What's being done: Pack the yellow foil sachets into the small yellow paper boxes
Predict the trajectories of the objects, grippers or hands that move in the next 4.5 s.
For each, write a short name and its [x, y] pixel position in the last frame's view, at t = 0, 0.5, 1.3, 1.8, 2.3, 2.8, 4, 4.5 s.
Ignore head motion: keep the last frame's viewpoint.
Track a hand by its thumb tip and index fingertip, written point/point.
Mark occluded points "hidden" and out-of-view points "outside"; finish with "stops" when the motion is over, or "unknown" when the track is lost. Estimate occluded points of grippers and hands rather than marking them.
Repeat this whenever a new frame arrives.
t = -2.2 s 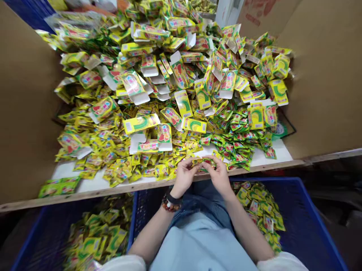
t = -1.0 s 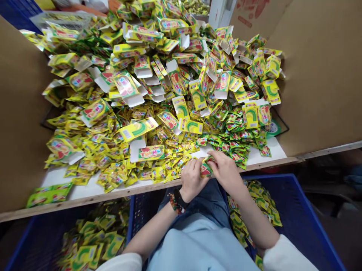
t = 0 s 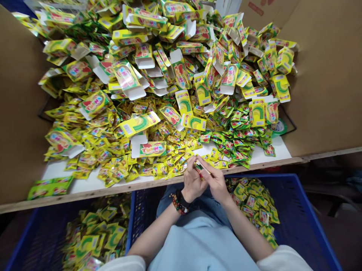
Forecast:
small yellow paper box: [171, 115] [171, 115] [171, 115] [171, 115] [173, 117] [199, 143] [205, 174] [202, 171]
small yellow paper box: [193, 122] [193, 122] [207, 130] [204, 135] stops
bunch of foil sachets: hidden hidden hidden [207, 146] [214, 152] [224, 147] [208, 161] hidden
left hand: [207, 173]/[197, 159] [204, 172]/[199, 158] [196, 147]/[195, 148] [207, 149]/[207, 144] [185, 134]/[191, 125] [192, 144]/[195, 130] [210, 174]/[206, 159] [207, 172]/[199, 156]
right hand: [200, 170]/[194, 160] [196, 174]/[190, 160] [207, 139]/[202, 140] [209, 149]/[210, 147] [214, 153]/[213, 150] [225, 148]/[225, 143] [214, 164]/[205, 162] [209, 168]/[206, 154]

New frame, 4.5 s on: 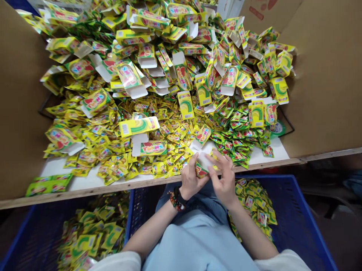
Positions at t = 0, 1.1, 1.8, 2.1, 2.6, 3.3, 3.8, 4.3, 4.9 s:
small yellow paper box: [202, 167] [208, 179] hidden hidden hidden hidden hidden hidden hidden
small yellow paper box: [203, 135] [203, 135] [203, 135] [203, 135] [203, 135] [202, 130] [204, 148] [207, 168] [205, 172]
bunch of foil sachets: hidden hidden hidden hidden [212, 143] [225, 153] [227, 148] [210, 159] hidden
left hand: [206, 171]/[199, 155] [212, 184]/[212, 172] [200, 163]/[194, 157] [188, 154]/[189, 153] [194, 150]/[193, 146] [194, 136]/[209, 134] [200, 155]/[207, 141] [208, 168]/[207, 156] [210, 178]/[205, 167]
right hand: [208, 167]/[206, 153] [211, 176]/[207, 165] [226, 153]/[222, 147] [217, 137]/[214, 138] [216, 139]/[215, 142] [226, 152]/[226, 150] [230, 151]/[230, 147] [213, 161]/[207, 155] [206, 169]/[209, 151]

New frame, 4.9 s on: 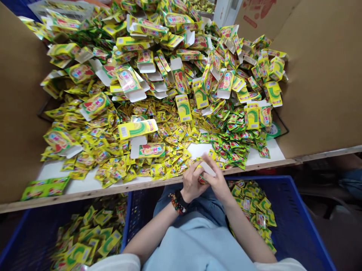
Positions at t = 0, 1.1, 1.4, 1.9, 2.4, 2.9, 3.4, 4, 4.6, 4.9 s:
small yellow paper box: [137, 129] [137, 129] [137, 129] [137, 129] [137, 129] [133, 125] [198, 162] [198, 171] [196, 173] [196, 173]
bunch of foil sachets: hidden hidden hidden [196, 147] [196, 154] [216, 153] [207, 156] [200, 162] hidden hidden
left hand: [208, 180]/[203, 169] [187, 146]/[186, 141] [178, 136]/[179, 132] [186, 144]/[190, 142] [198, 155]/[192, 146] [143, 129]/[146, 122] [200, 167]/[196, 152] [204, 175]/[201, 159] [204, 177]/[194, 165] [202, 176]/[195, 161]
right hand: [204, 170]/[207, 153] [224, 169]/[221, 164] [203, 142]/[197, 132] [205, 144]/[203, 140] [195, 155]/[194, 152] [216, 151]/[218, 147] [210, 155]/[208, 152] [201, 160]/[198, 159] [202, 169]/[211, 149] [194, 178]/[191, 165]

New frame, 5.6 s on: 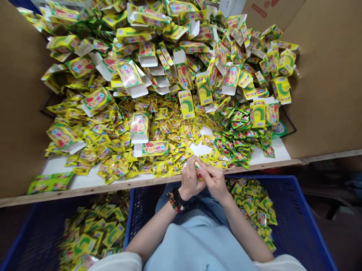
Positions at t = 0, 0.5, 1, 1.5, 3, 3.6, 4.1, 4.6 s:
small yellow paper box: [154, 148] [154, 148] [154, 148] [154, 148] [202, 163] [200, 168] [199, 171] [198, 171]
bunch of foil sachets: hidden hidden hidden [203, 155] [210, 158] hidden hidden hidden
left hand: [203, 173]/[199, 159] [192, 161]/[192, 150] [184, 142]/[185, 141] [203, 156]/[203, 151] [201, 170]/[200, 153] [202, 170]/[196, 154] [203, 171]/[199, 158] [201, 171]/[199, 158]
right hand: [200, 171]/[195, 160] [231, 180]/[225, 171] [225, 139]/[222, 140] [204, 153]/[202, 147] [213, 156]/[209, 155] [202, 167]/[194, 162] [199, 170]/[195, 160] [196, 173]/[191, 161]

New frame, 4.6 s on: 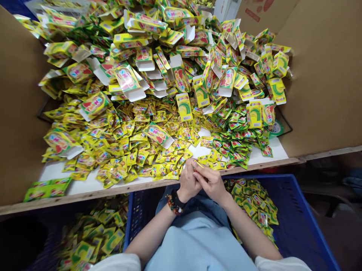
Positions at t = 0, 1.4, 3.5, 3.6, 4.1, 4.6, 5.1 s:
small yellow paper box: [158, 135] [158, 135] [201, 171] [202, 174] [198, 173] hidden hidden
left hand: [200, 173]/[198, 160] [179, 145]/[183, 146] [204, 174]/[192, 159] [206, 176]/[198, 165] [203, 174]/[196, 159] [198, 171]/[190, 155] [186, 147]/[182, 142]
right hand: [195, 175]/[190, 163] [198, 142]/[197, 144] [204, 166]/[203, 151] [200, 168]/[201, 151] [198, 168]/[191, 160] [225, 178]/[220, 174] [213, 143]/[207, 138]

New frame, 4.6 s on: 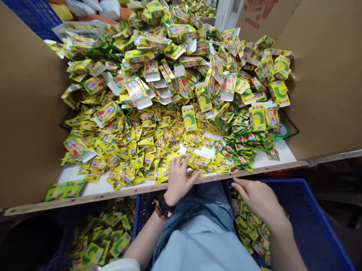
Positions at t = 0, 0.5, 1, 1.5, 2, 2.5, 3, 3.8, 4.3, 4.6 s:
small yellow paper box: [189, 118] [189, 118] [189, 118] [194, 136] [200, 156] [203, 169] [200, 172] [201, 172] [200, 170] hidden
bunch of foil sachets: hidden hidden [203, 154] [220, 155] [217, 151] [206, 159] [201, 163] hidden hidden hidden
left hand: [201, 173]/[194, 157] [189, 150]/[185, 145] [200, 156]/[200, 157] unknown
right hand: [229, 181]/[224, 176] [216, 146]/[210, 141] [201, 160]/[208, 152] [217, 155]/[218, 151] [220, 150]/[216, 147] [208, 160]/[202, 156] [203, 164]/[199, 159] [201, 169]/[196, 161] [200, 177]/[194, 166] [237, 173]/[233, 170]

